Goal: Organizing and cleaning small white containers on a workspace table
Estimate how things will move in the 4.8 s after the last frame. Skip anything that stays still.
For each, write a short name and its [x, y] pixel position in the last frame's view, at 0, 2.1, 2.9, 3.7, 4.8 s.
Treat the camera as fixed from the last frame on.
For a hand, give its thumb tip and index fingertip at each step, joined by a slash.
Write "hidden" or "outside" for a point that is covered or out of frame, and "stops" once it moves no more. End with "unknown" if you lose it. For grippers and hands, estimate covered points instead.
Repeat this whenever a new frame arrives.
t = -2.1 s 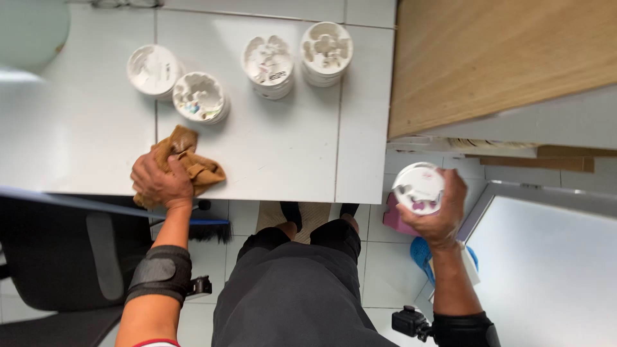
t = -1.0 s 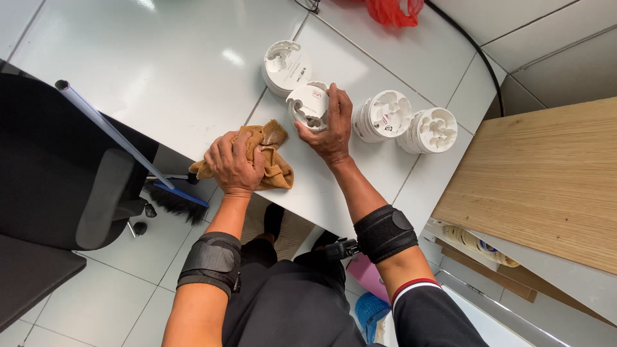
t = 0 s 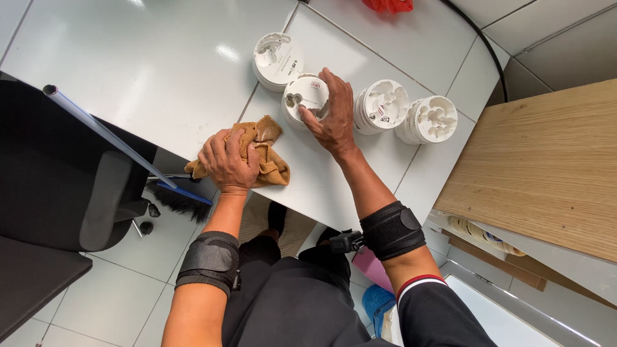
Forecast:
stack of white milled discs with red label: [306, 98] [289, 85] stops
stack of hollow white disc rings: hidden [614, 206] [579, 183] [593, 189] [606, 203]
left hand: [251, 145]/[240, 131] [232, 136]/[219, 128] [243, 133]/[229, 123] [241, 143]/[227, 136] [239, 141]/[225, 134]
right hand: [302, 110]/[326, 71] [565, 229]/outside [528, 190]/[592, 205] [547, 183]/outside [560, 191]/outside

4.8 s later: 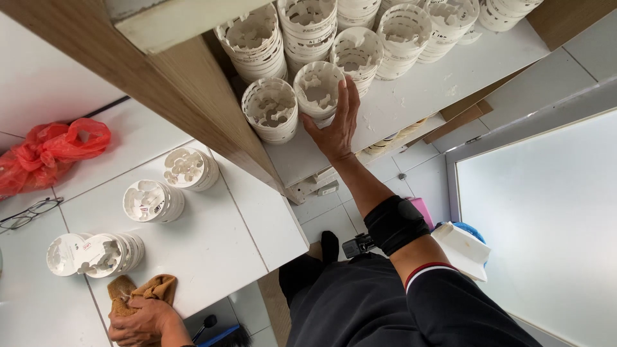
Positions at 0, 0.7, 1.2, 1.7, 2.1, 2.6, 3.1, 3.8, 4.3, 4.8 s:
stack of hollow white disc rings: [319, 91] [321, 94] [319, 102] [316, 113] [313, 122] [305, 103] [313, 106] [286, 240] [196, 251] [179, 249]
left hand: [132, 305]/[116, 312] [131, 294]/[114, 309] [137, 302]/[115, 317] [134, 304]/[117, 317] [133, 301]/[114, 314] [128, 307]/[109, 315] [129, 302]/[113, 309] [115, 302]/[95, 312] [123, 299]/[100, 311] [123, 298]/[103, 309]

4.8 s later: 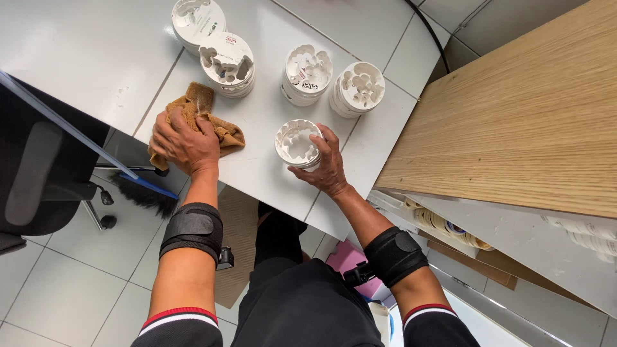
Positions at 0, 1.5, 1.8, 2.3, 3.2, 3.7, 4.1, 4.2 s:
stack of hollow white disc rings: [299, 144] [310, 145] [307, 145] [312, 150] [324, 157] stops
left hand: [199, 119]/[178, 109] [200, 116]/[181, 105] [199, 115]/[178, 104] [203, 122]/[178, 114] [214, 133]/[195, 127] stops
right hand: [290, 170]/[311, 137] [302, 174]/[320, 147] [303, 172]/[317, 146] [313, 175]/[321, 151] [319, 182]/[331, 150] stops

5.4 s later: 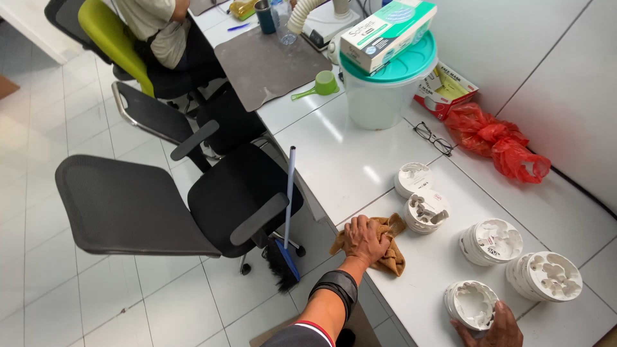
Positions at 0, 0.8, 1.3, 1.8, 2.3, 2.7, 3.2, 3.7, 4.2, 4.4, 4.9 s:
stack of hollow white disc rings: [472, 306] [476, 307] [475, 306] [474, 306] [475, 302] [475, 299] [474, 298] [471, 298] [476, 294] [479, 293] [482, 290]
left hand: [384, 234]/[376, 226] [385, 228]/[376, 223] [383, 229]/[375, 223] [384, 229]/[375, 222] [384, 227]/[375, 220] [384, 224]/[375, 218] [386, 225]/[375, 216] [383, 223]/[374, 214] [387, 221]/[376, 214] stops
right hand: [457, 321]/[498, 301] [457, 324]/[501, 304] [458, 324]/[500, 303] [458, 323]/[499, 303] [457, 322]/[499, 300] [457, 318]/[500, 297] [454, 315]/[498, 295] [449, 314]/[496, 296] [454, 313]/[503, 294] [453, 315]/[507, 293] [450, 302]/[477, 288]

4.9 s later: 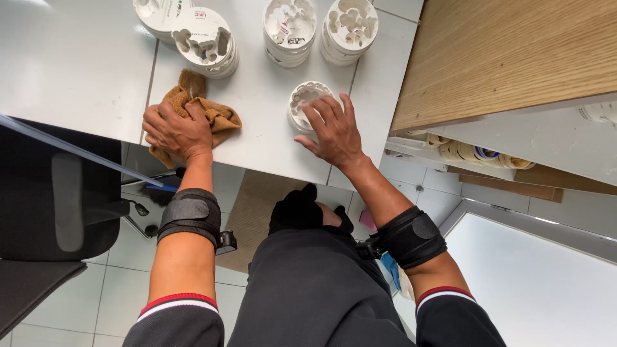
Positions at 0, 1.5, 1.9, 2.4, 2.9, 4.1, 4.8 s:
stack of hollow white disc rings: [310, 106] [312, 107] [313, 106] [334, 96] [378, 74] [384, 61] [389, 67]
left hand: [187, 105]/[172, 106] [188, 104]/[172, 104] [188, 103]/[172, 103] [187, 101]/[172, 101] [190, 101]/[174, 101] [183, 112]/[169, 111] [187, 118]/[173, 116]
right hand: [296, 139]/[305, 109] [298, 137]/[332, 92] [297, 137]/[334, 92] [312, 123]/[355, 85] [348, 92]/[406, 71] [357, 76]/[409, 65] [364, 80]/[414, 71]

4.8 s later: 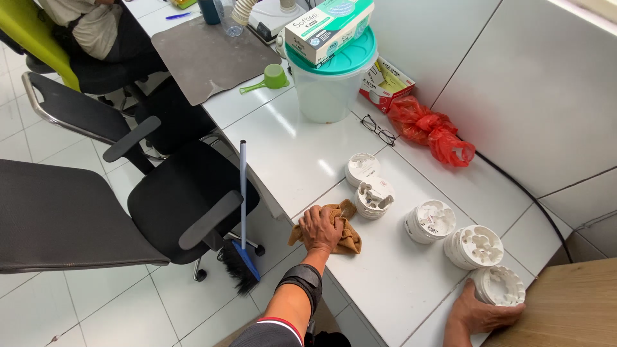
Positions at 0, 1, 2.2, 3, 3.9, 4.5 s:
right hand: [469, 282]/[523, 307] [470, 299]/[510, 309] [477, 304]/[510, 312] stops

